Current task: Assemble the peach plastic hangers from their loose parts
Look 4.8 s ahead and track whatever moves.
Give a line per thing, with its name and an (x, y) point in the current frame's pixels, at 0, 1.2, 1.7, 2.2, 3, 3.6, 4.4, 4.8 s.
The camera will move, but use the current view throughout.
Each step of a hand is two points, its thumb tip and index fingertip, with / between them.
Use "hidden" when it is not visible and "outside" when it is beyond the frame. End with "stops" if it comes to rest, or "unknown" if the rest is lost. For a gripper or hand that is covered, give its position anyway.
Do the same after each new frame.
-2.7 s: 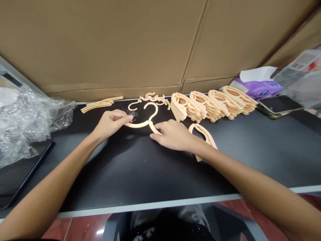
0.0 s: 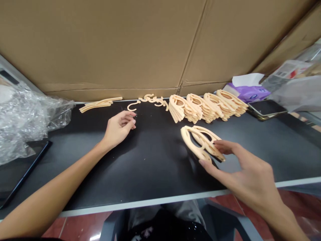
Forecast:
peach folding hanger: (197, 145) (199, 138) stops
peach hanger hook: (131, 106) (131, 106) (131, 106) (131, 106) (135, 115) (141, 131) (151, 142) (149, 141)
curved peach hanger arm: (98, 106) (98, 106) (98, 106) (100, 108) (107, 116) (118, 128) (132, 130) (133, 132)
left hand: (137, 123)/(135, 117) (136, 123)/(136, 118) (100, 111)/(100, 104) (99, 113)/(99, 104) (113, 116)/(115, 111) (120, 126)/(128, 123) (137, 132)/(134, 132) (139, 133)/(137, 134)
right hand: (205, 157)/(213, 144) (198, 148)/(206, 135) (196, 150)/(209, 134) (155, 147)/(156, 135) (136, 123)/(136, 125) (150, 142)/(144, 142) (145, 146)/(148, 140) (149, 151)/(148, 143)

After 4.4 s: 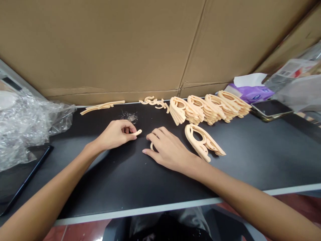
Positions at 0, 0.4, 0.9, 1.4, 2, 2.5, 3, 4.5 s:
peach hanger hook: (152, 145) (150, 145) (152, 133) (156, 129) (154, 131) stops
left hand: (138, 136)/(135, 135) (140, 136)/(137, 137) (143, 137)/(142, 139) (150, 142)/(149, 145) (152, 143)/(151, 147) (151, 143)/(151, 147) (157, 146)/(153, 147) (153, 144)/(152, 148)
right hand: (145, 150)/(149, 143) (150, 155)/(149, 146) (155, 137)/(154, 140) (162, 121)/(165, 133) (160, 122)/(162, 133) (160, 122)/(161, 132) (159, 125)/(161, 134) (153, 137)/(156, 132)

